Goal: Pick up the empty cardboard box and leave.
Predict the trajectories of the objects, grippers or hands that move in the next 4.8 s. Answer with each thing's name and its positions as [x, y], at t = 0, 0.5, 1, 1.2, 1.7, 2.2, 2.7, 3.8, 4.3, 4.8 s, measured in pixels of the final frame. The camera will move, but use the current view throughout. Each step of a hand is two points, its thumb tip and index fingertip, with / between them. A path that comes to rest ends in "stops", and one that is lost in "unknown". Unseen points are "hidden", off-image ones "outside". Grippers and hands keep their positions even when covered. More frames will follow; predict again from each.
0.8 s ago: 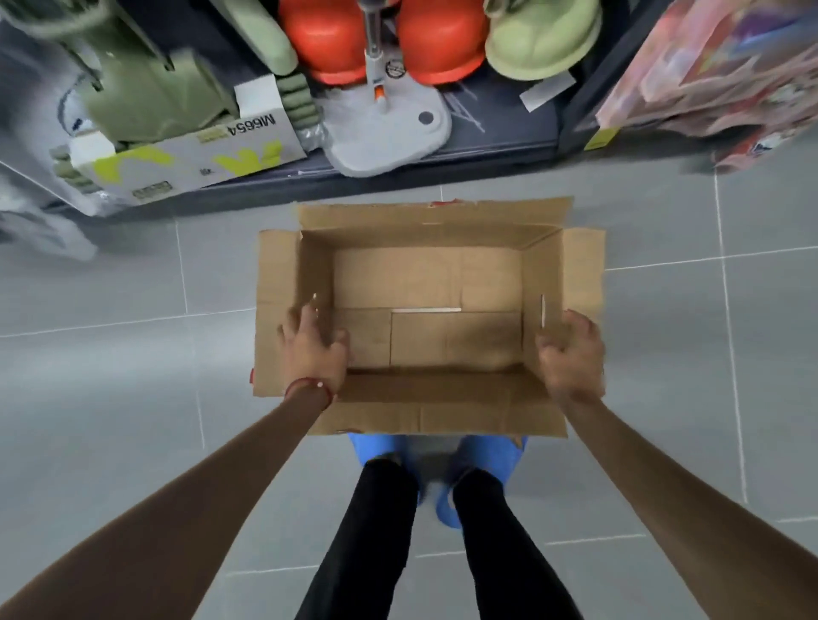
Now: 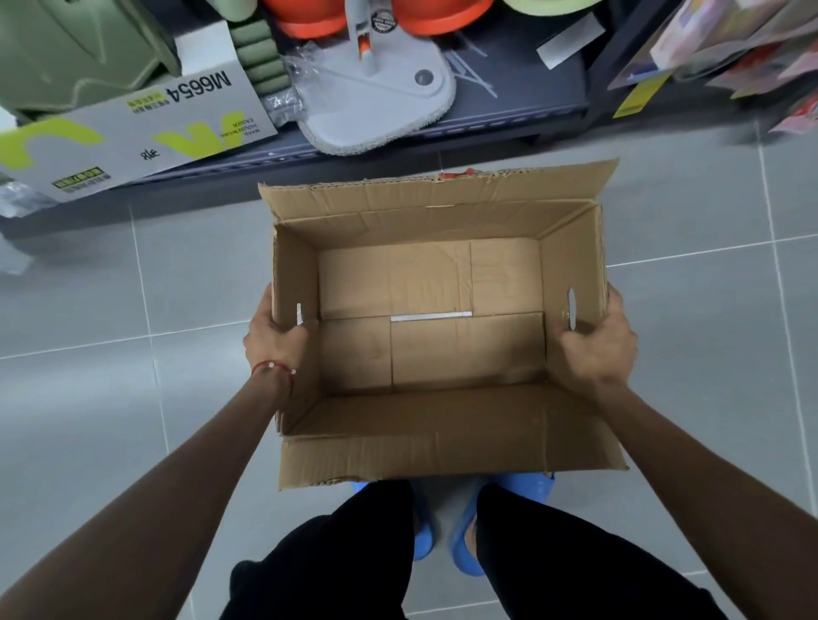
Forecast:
open brown cardboard box: [437, 322] [431, 335] [372, 474] outside hidden hidden hidden hidden outside outside
left hand: [310, 323]/[285, 284] [300, 322]/[273, 302] outside/[28, 397] outside unknown
right hand: [559, 328]/[597, 286] [549, 331]/[589, 289] [793, 335]/[727, 314] outside unknown

